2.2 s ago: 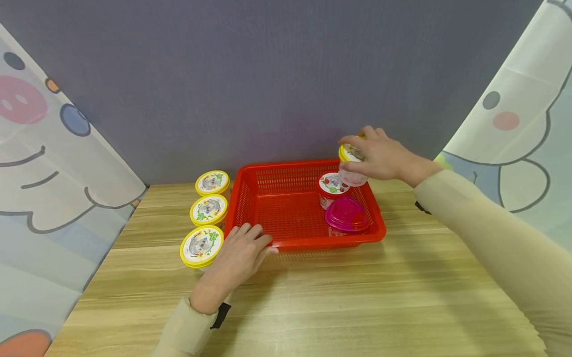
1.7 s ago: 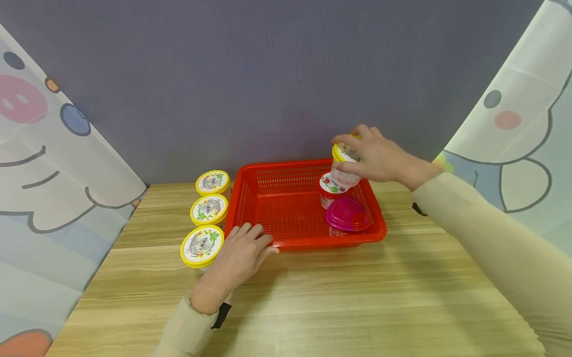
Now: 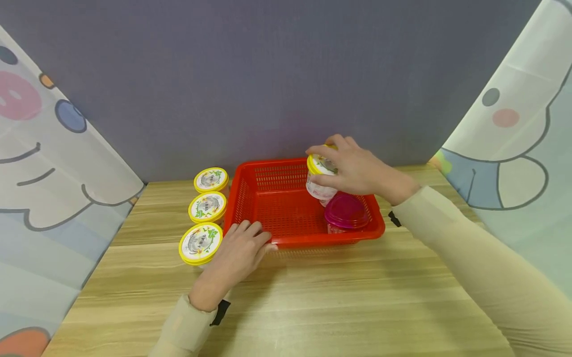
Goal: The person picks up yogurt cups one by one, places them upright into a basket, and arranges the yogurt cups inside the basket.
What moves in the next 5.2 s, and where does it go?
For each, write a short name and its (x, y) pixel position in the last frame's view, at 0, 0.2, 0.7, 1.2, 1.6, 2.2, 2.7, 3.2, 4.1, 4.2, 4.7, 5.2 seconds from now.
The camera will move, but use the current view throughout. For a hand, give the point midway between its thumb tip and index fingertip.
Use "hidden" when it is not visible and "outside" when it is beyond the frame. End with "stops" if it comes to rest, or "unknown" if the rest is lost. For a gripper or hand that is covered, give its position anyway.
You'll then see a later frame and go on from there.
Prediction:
yogurt cup with yellow-rimmed lid: (323, 175) (319, 178) (312, 185) (308, 194) (302, 202) (298, 208) (296, 212) (297, 215) stops
right hand: (309, 168) (305, 170) (298, 179) (292, 190) (286, 197) (281, 204) (279, 209) (280, 216) stops

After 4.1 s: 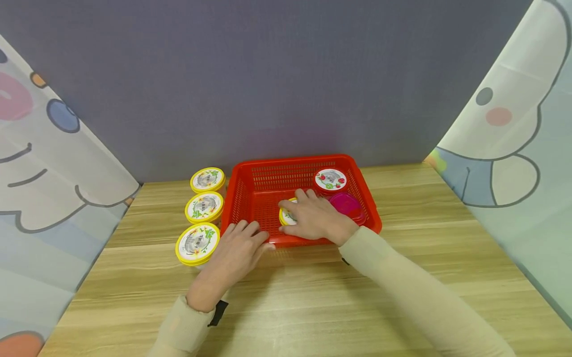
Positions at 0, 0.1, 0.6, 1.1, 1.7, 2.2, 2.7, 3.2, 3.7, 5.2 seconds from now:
right hand: (277, 220) (277, 220) (277, 221) (276, 217) (282, 212) (306, 216) (327, 221) (347, 223) (353, 236) (348, 241)

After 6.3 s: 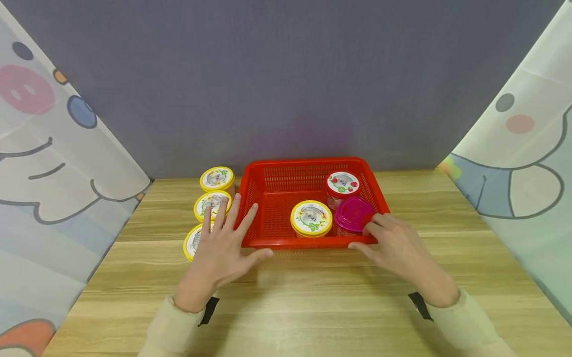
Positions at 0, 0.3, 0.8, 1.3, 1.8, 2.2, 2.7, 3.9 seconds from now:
yogurt cup with yellow-rimmed lid: (204, 246) (204, 246) (204, 246) (209, 245) (210, 245) (210, 245) (211, 246) (204, 220)
left hand: (261, 231) (244, 225) (227, 228) (226, 236) (225, 239) (223, 238) (223, 237) (215, 209)

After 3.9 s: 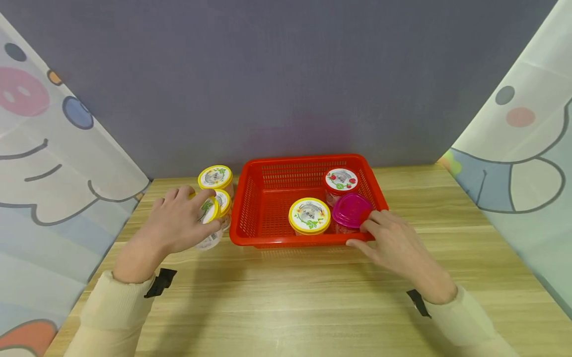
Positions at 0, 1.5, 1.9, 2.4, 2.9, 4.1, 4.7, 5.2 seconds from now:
yogurt cup with yellow-rimmed lid: (200, 220) (232, 173) (244, 169) (266, 165) (276, 170) (297, 180) (302, 184) (304, 186)
left hand: (212, 209) (242, 158) (254, 154) (279, 153) (290, 158) (313, 171) (317, 179) (320, 182)

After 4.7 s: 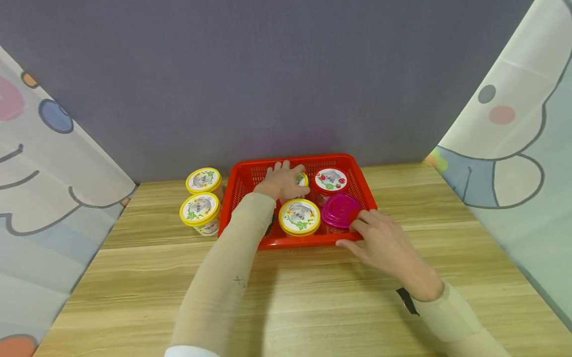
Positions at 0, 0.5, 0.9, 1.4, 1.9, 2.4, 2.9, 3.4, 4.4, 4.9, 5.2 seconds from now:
left hand: (307, 179) (310, 182) (313, 180) (309, 170) (302, 168) (282, 168) (257, 171) (227, 179) (214, 200) (213, 202) (214, 205)

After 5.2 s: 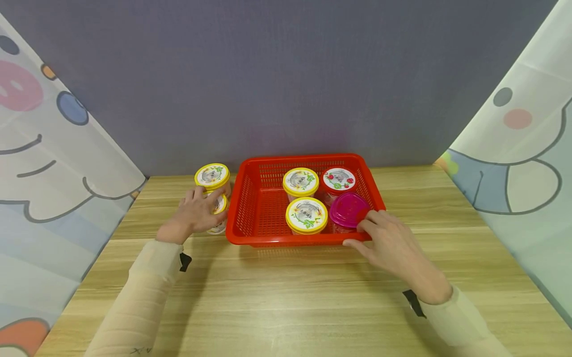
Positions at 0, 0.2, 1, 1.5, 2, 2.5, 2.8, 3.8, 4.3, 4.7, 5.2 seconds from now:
yogurt cup with yellow-rimmed lid: (211, 212) (211, 212) (210, 210) (208, 206) (207, 199) (208, 191) (210, 185) (224, 172) (236, 167) (245, 164) (253, 165)
left hand: (222, 200) (222, 201) (218, 199) (217, 193) (217, 186) (217, 177) (219, 171) (234, 156) (247, 151) (257, 149) (266, 151)

